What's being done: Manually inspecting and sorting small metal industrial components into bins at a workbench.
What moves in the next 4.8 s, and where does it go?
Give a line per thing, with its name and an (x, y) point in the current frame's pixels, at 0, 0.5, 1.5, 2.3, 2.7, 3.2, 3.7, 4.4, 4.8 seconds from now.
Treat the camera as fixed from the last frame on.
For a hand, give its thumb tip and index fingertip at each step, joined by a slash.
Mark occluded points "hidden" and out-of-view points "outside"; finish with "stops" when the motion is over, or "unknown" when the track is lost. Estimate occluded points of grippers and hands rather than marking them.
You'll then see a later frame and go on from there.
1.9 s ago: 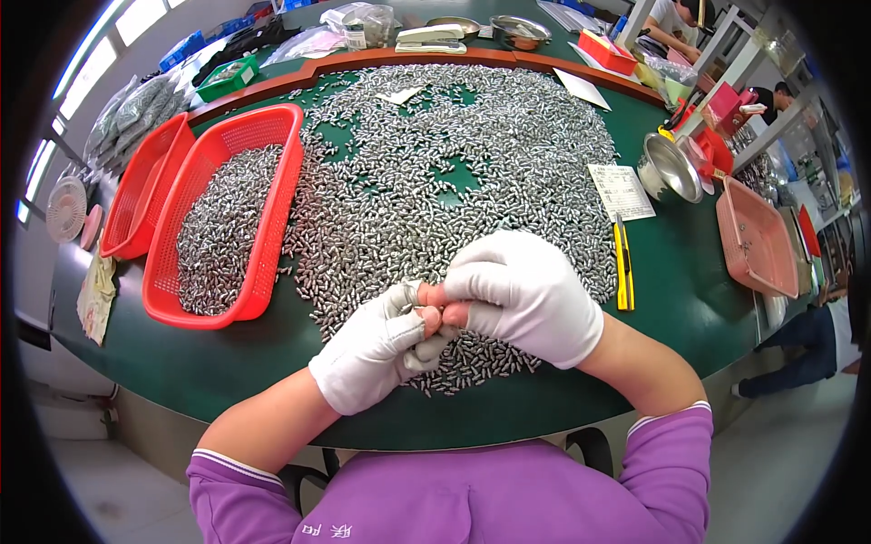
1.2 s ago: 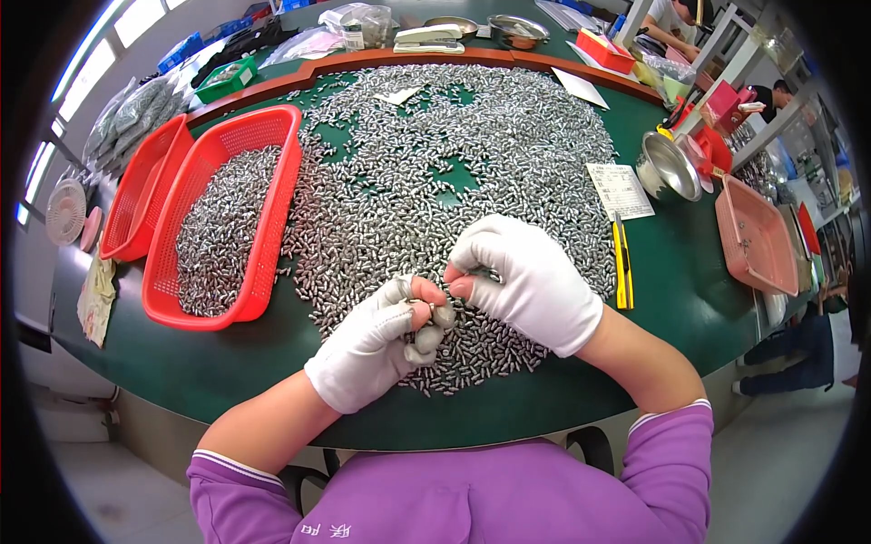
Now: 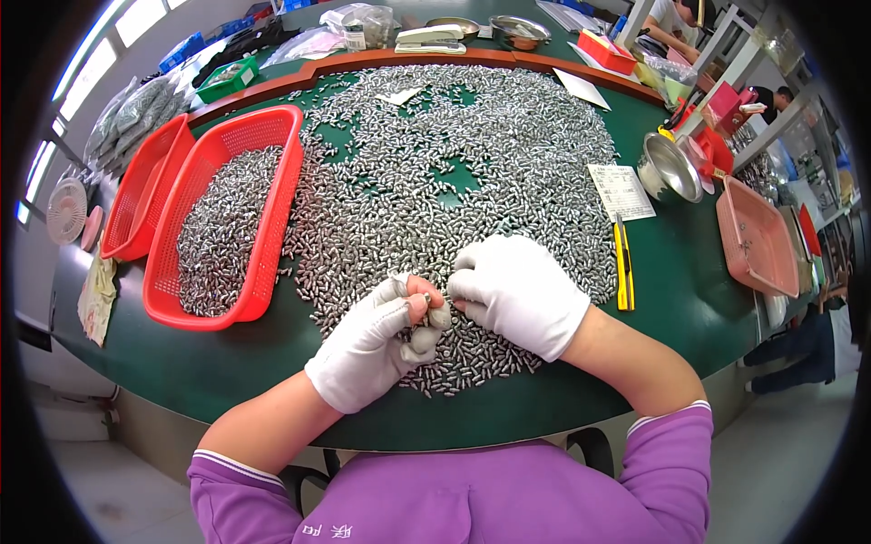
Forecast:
left hand: (422, 296)/(431, 300) (419, 303)/(433, 292) (421, 298)/(437, 300) (409, 285)/(430, 292) (426, 305)/(434, 297) stops
right hand: (464, 305)/(464, 292) (457, 285)/(464, 271) (477, 284)/(477, 277) (465, 307)/(461, 296) (457, 291)/(454, 283) (452, 298)/(447, 286) (465, 300)/(464, 289) (448, 304)/(445, 288) (453, 301)/(448, 288)

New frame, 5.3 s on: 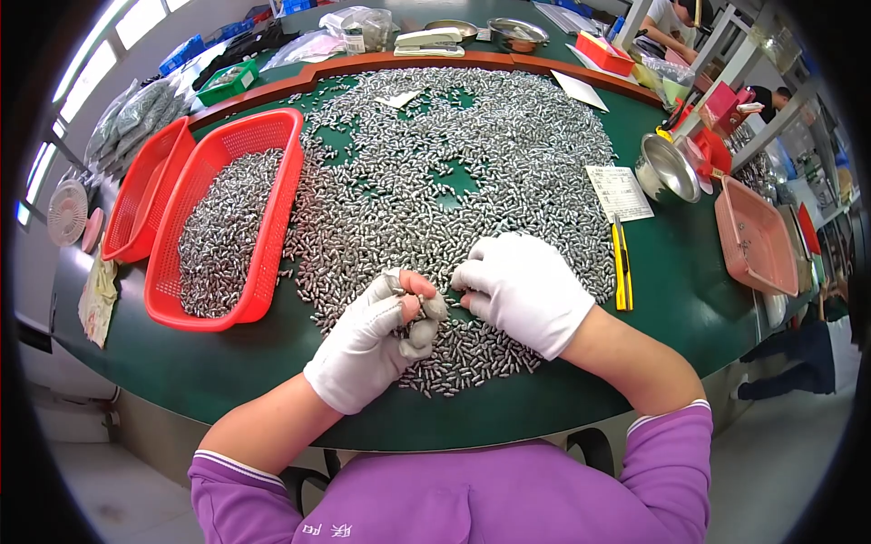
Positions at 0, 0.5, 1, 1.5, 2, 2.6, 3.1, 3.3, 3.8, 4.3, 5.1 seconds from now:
handful of small metal parts: (410, 325) (409, 327) (409, 330) (409, 332) (409, 332) (409, 333) (409, 334) (406, 332) (399, 326) (207, 209) hidden
small silver metal part: hidden hidden hidden hidden hidden hidden hidden (442, 288) (415, 283) (223, 199) (351, 394)
left hand: (415, 295)/(424, 290) (421, 303)/(427, 292) (422, 301)/(427, 295) (421, 297)/(422, 296) (417, 298)/(426, 292) (426, 302)/(430, 301) (423, 296)/(425, 298) (425, 301)/(428, 301) (404, 285)/(408, 285) (222, 198)/(221, 199) (340, 398)/(333, 398)
right hand: (466, 298)/(467, 288) (452, 293)/(457, 283) (447, 305)/(445, 287) (470, 282)/(470, 271) (460, 294)/(464, 285) (449, 296)/(446, 279) (474, 272)/(470, 259) (461, 289)/(459, 275) (466, 283)/(462, 270) (483, 248)/(481, 236) (616, 272)/(633, 260)

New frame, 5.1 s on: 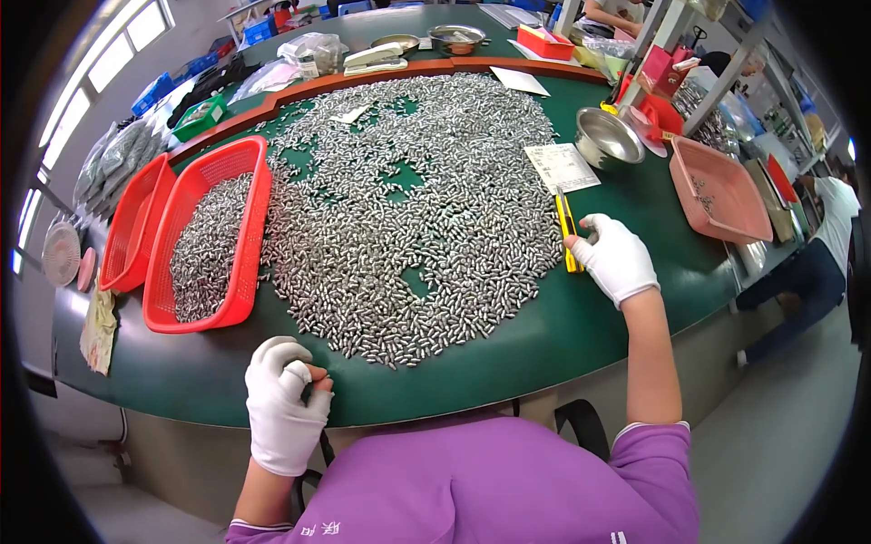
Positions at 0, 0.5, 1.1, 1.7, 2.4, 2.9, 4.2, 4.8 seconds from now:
yellow utility knife: (566, 228) (584, 224) (370, 395) (352, 412) (354, 412) (357, 412) (574, 173) (588, 221)
small silver metal part: (328, 377) (333, 375) (334, 387) (336, 405) (336, 405) (336, 407) (304, 368) hidden
left hand: (320, 383)/(310, 380) (326, 382)/(317, 376) (325, 394)/(317, 390) (331, 411)/(315, 416) (330, 411)/(313, 420) (328, 410)/(312, 422) (307, 373)/(297, 366) (323, 237)/(328, 228)
right hand: (568, 240)/(586, 227) (587, 232)/(592, 220) (424, 422)/(381, 371) (409, 440)/(361, 399) (410, 436)/(361, 398) (411, 436)/(361, 399) (588, 224)/(578, 165) (445, 241)/(435, 228)

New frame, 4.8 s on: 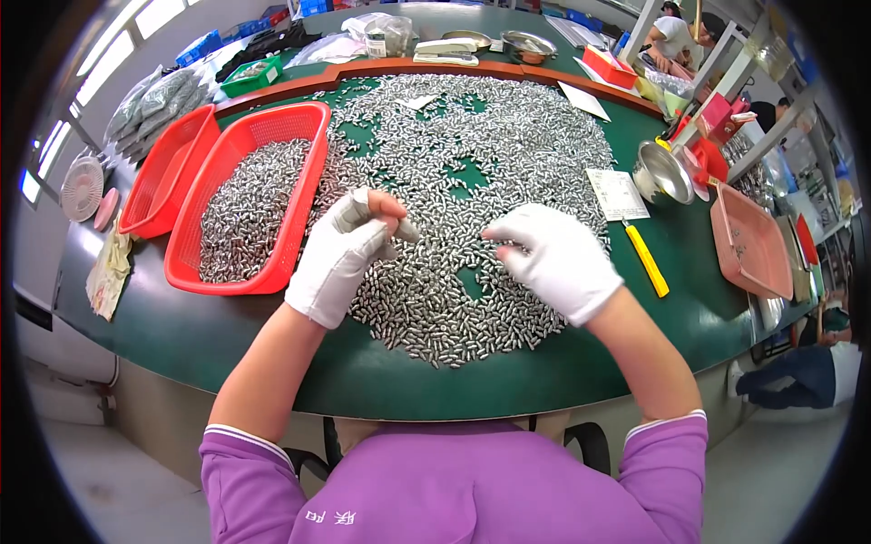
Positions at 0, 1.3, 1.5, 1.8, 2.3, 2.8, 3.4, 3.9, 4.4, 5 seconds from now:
left hand: (388, 220)/(396, 212) (406, 253)/(418, 258) (404, 252)/(418, 254) (416, 263)/(424, 256) (407, 252)/(412, 257) (402, 247)/(413, 260) (416, 265)/(422, 259) (405, 248)/(415, 258) (405, 250)/(414, 259) (422, 275)/(426, 266)
right hand: (507, 248)/(499, 233) (449, 263)/(454, 253) (447, 254)/(453, 244) (430, 264)/(435, 250) (455, 268)/(454, 251) (450, 275)/(455, 265) (428, 265)/(426, 250) (455, 267)/(460, 260) (463, 273)/(466, 267) (431, 269)/(429, 257)

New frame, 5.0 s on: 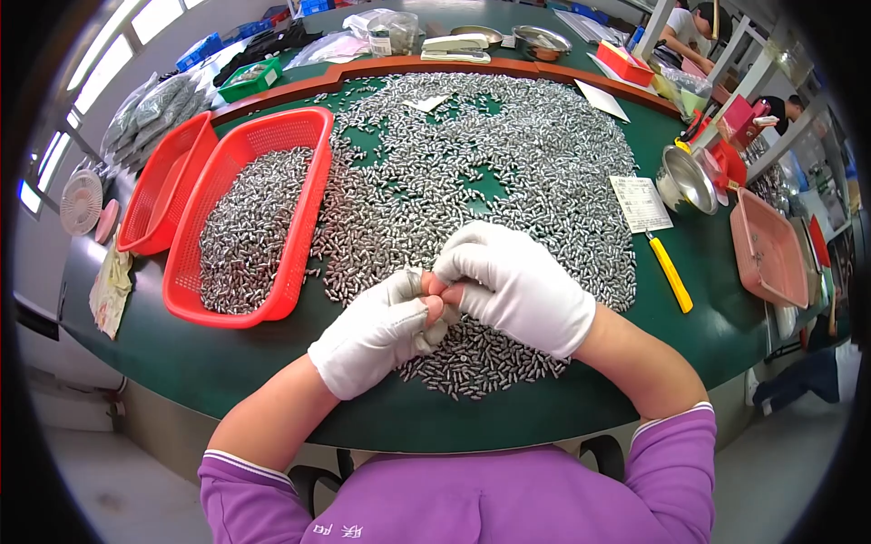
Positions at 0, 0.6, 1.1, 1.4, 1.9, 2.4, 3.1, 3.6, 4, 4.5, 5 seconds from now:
handful of small metal parts: (418, 313) (420, 320) (418, 323) (417, 325) (415, 328) (415, 326) (415, 323) (418, 319) (418, 318) (408, 303) (408, 298)
left hand: (437, 306)/(441, 292) (429, 287)/(444, 293) (429, 296)/(440, 287) (429, 293)/(441, 295) (432, 290)/(446, 287) (427, 289)/(431, 284) (423, 289)/(440, 284) (428, 286)/(442, 291) (430, 287)/(444, 289) (414, 276)/(420, 278) (402, 267)/(422, 271)
right hand: (446, 296)/(444, 283) (464, 295)/(469, 286) (450, 305)/(446, 284) (458, 283)/(449, 264) (459, 273)/(464, 260) (458, 277)/(450, 254) (455, 287)/(459, 271) (460, 287)/(460, 276) (465, 285)/(469, 277) (475, 297)/(474, 283) (463, 297)/(467, 287)

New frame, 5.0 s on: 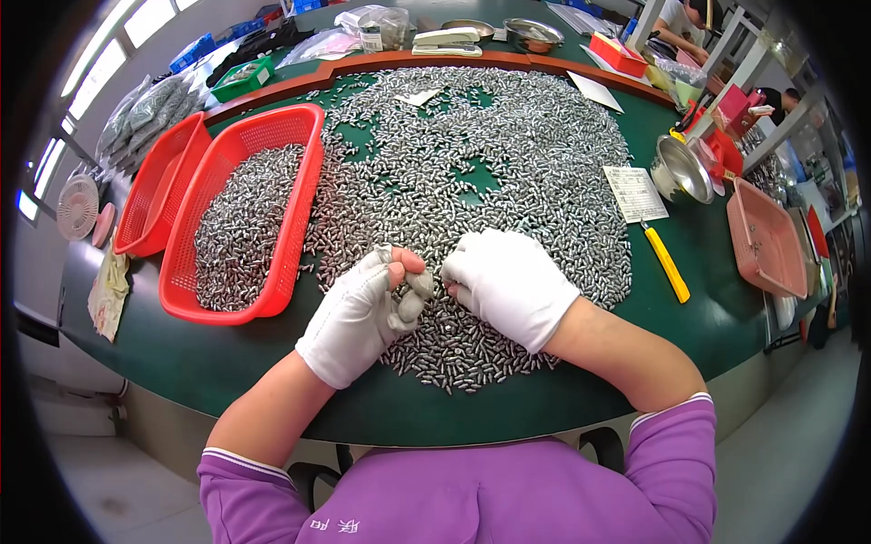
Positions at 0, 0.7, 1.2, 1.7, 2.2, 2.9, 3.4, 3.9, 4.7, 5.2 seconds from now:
handful of small metal parts: (400, 291) (404, 302) (407, 311) stops
left hand: (394, 260)/(414, 264) (427, 289)/(429, 283) (417, 280)/(434, 284) (421, 284)/(426, 278) (412, 273)/(423, 277) (417, 275)/(425, 281) (407, 267)/(427, 278) (415, 276)/(427, 273) (417, 273)/(429, 282) (414, 281)/(428, 273)
right hand: (457, 290)/(461, 280) (442, 285)/(427, 264) (452, 269)/(449, 256) (432, 290)/(419, 266) (452, 283)/(458, 274) (452, 272)/(447, 256) (458, 295)/(462, 287) (451, 266)/(451, 252) (455, 292)/(455, 279) (451, 271)/(453, 261)

